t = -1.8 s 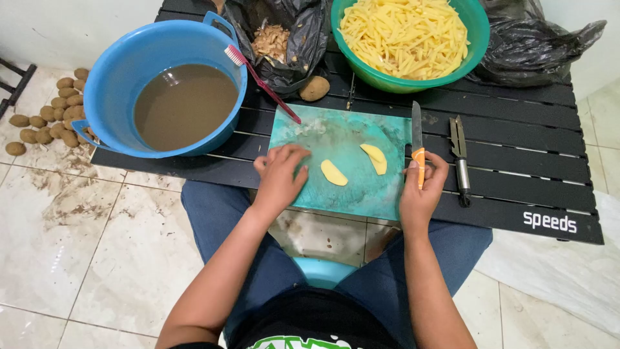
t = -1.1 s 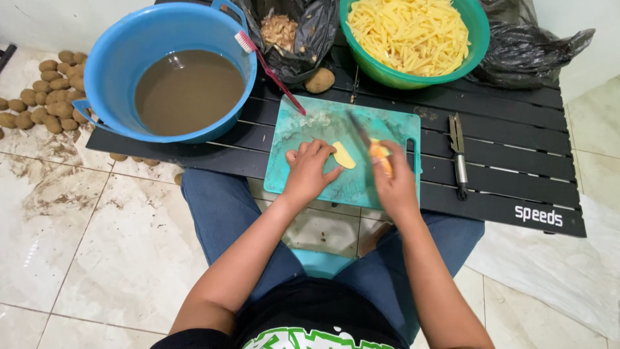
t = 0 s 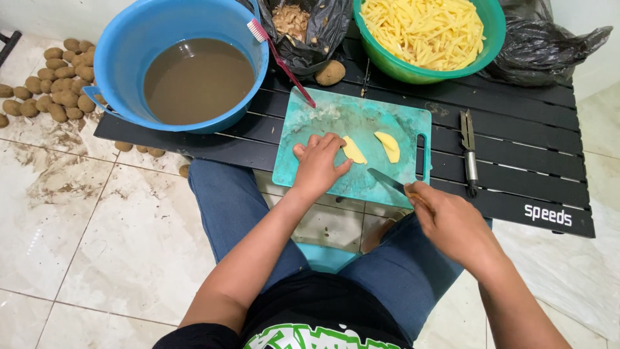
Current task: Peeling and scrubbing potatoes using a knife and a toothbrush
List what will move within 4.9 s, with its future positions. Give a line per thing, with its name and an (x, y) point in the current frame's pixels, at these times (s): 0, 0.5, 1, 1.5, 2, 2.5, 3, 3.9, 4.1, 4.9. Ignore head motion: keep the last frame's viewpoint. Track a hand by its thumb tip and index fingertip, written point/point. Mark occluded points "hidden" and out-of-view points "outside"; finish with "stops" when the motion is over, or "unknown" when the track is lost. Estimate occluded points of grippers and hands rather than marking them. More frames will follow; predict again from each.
orange-handled knife: (402, 188) (370, 151) (385, 178) (380, 154) (370, 160) (392, 182) (363, 154) (396, 180) (400, 162) (421, 154)
left hand: (349, 162)/(342, 149) (347, 161)/(341, 149) (346, 161)/(341, 149) (346, 160)/(339, 148) (346, 160)/(340, 149) (344, 160)/(339, 149) (344, 159)/(340, 149) (342, 158)/(338, 149) (337, 154)/(334, 148) (357, 132)/(351, 130)
right hand: (414, 203)/(407, 196) (375, 162)/(369, 154) (394, 195)/(388, 187) (389, 169)/(385, 159) (378, 174)/(373, 170) (405, 199)/(397, 186) (367, 165)/(364, 160) (407, 195)/(400, 181) (408, 175)/(403, 163) (430, 166)/(432, 156)

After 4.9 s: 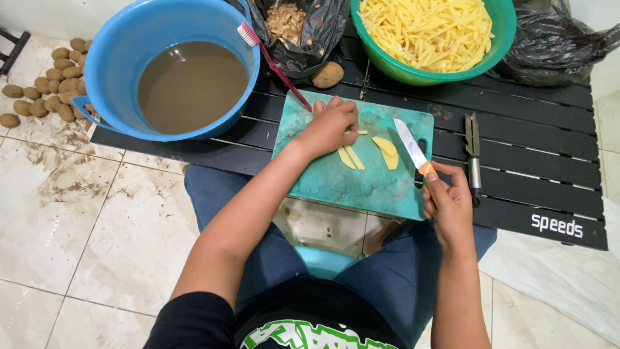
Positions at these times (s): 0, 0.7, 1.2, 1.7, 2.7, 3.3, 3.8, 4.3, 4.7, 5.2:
orange-handled knife: (420, 162) (392, 178) (385, 170) (503, 53) (430, 146) (419, 147) (408, 149) (379, 159) (391, 185) (380, 161)
peeled potato slice: (350, 157) (345, 158) (345, 149) (486, 5) hidden hidden hidden hidden hidden hidden
small peeled potato slice: (387, 151) (387, 151) (387, 151) (387, 151) (388, 150) (354, 158) (357, 153) stops
left hand: (355, 136)/(349, 134) (341, 155)/(332, 155) (345, 144)/(342, 142) outside (386, 145)/(383, 144) (349, 175)/(356, 154) (363, 168)/(355, 146) (360, 163)/(352, 148) stops
right hand: (430, 174)/(432, 164) (406, 184)/(401, 175) (399, 178)/(395, 167) (512, 64)/(517, 59) (429, 163)/(438, 151) (423, 163)/(429, 151) (413, 160)/(417, 150) (381, 173)/(377, 161) (398, 203)/(392, 190) (386, 174)/(383, 163)

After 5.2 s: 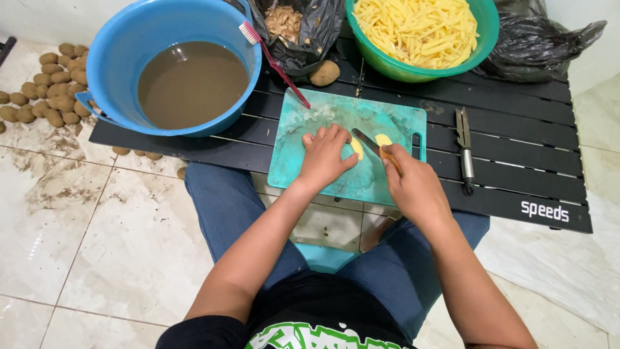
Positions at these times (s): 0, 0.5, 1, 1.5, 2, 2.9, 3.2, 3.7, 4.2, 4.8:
orange-handled knife: (379, 151) (382, 166) (391, 162) (374, 156) (382, 171) (389, 163) (409, 141) (430, 73) (443, 125) (435, 142)
small peeled potato slice: (356, 148) (356, 148) (358, 147) (357, 150) (358, 147) (358, 149) (378, 117) hidden hidden hidden
peeled potato slice: (384, 142) (384, 142) (384, 142) (384, 142) (384, 142) (384, 142) (384, 142) (384, 142) (384, 142) (380, 154)
left hand: (356, 159)/(347, 146) (355, 159)/(347, 145) (344, 152)/(348, 147) (350, 153)/(349, 147) (351, 152)/(348, 147) (342, 151)/(349, 148) (335, 136)/(337, 131) (340, 136)/(340, 133) (349, 145)/(350, 135) (375, 156)/(376, 152)
right hand: (385, 163)/(381, 153) (393, 182)/(385, 172) (401, 175)/(395, 165) (382, 170)/(376, 159) (391, 187)/(386, 178) (402, 168)/(397, 159) (424, 149)/(418, 140) (425, 101)/(428, 81) (438, 146)/(449, 137) (429, 161)/(438, 152)

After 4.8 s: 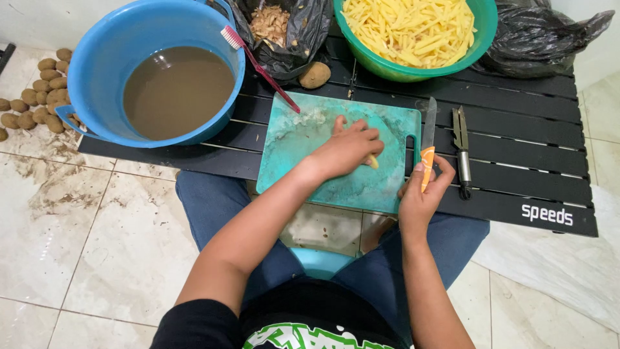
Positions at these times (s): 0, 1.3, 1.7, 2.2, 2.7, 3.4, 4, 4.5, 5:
orange-handled knife: (428, 146) (358, 153) (359, 160) (387, 194) (359, 157) (386, 195) (356, 160) (380, 196) (352, 162)
peeled potato slice: (371, 160) (341, 155) stops
left hand: (368, 161)/(368, 157) (340, 167)/(335, 151) (340, 166)/(334, 151) (340, 167)/(334, 151) (338, 166)/(334, 152) stops
right hand: (422, 166)/(432, 157) (365, 164)/(361, 155) (366, 169)/(361, 166) (397, 209)/(386, 194) (367, 168)/(360, 158) (397, 211)/(390, 200) (359, 172)/(357, 165) (389, 212)/(384, 208) (356, 174)/(354, 171)

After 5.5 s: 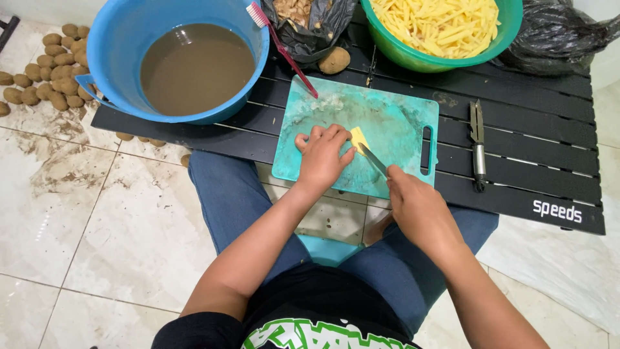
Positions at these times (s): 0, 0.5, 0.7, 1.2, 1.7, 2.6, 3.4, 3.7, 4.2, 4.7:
orange-handled knife: (385, 172) (393, 161) (378, 153) (376, 150) (380, 163) (399, 161) (502, 13) (457, 55) (441, 127) (452, 130)
peeled potato slice: (358, 140) (359, 142) (360, 143) (360, 143) (358, 139) (361, 141) outside hidden hidden hidden
thin potato strip: hidden hidden hidden hidden hidden hidden (377, 118) (377, 118) (377, 118) (424, 54)
left hand: (352, 151)/(347, 142) (351, 150)/(348, 142) (351, 150)/(348, 143) (352, 149)/(347, 142) (352, 149)/(347, 142) (346, 145)/(349, 143) (341, 134)/(340, 129) (343, 136)/(340, 130) (368, 126)/(363, 121) (415, 64)/(406, 61)
right hand: (392, 186)/(388, 178) (399, 175)/(397, 168) (383, 167)/(381, 158) (382, 165)/(379, 158) (386, 178)/(381, 173) (410, 166)/(403, 157) (495, 40)/(508, 20) (450, 80)/(459, 61) (433, 148)/(446, 140) (442, 150)/(452, 143)

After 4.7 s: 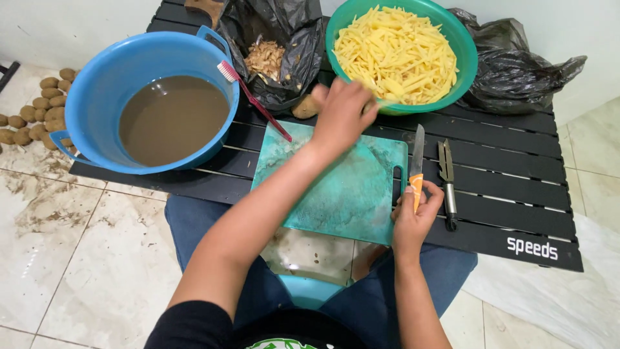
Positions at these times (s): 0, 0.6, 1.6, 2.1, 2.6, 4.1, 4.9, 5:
orange-handled knife: (417, 173) (412, 170) (410, 178) (411, 187) stops
whole unpeeled potato: (305, 107) hidden (219, 51) (178, 112) hidden (174, 99) (184, 109) (188, 113)
dark pink toothbrush: (252, 100) (252, 100) (252, 100) (252, 100) (252, 100) (252, 102) (191, 133) (195, 126)
left hand: (377, 111)/(369, 109) (341, 99)/(336, 91) (207, 41)/(224, 37) (178, 120)/(175, 106) (195, 135)/(187, 111) (187, 122)/(180, 80) (198, 129)/(183, 101) (200, 133)/(187, 105)
right hand: (412, 190)/(421, 183) (408, 188)/(415, 182) (406, 195)/(415, 185) (379, 192)/(386, 182) (375, 196)/(383, 188) (259, 127)/(268, 109) (212, 151)/(205, 137) (216, 145)/(206, 130)

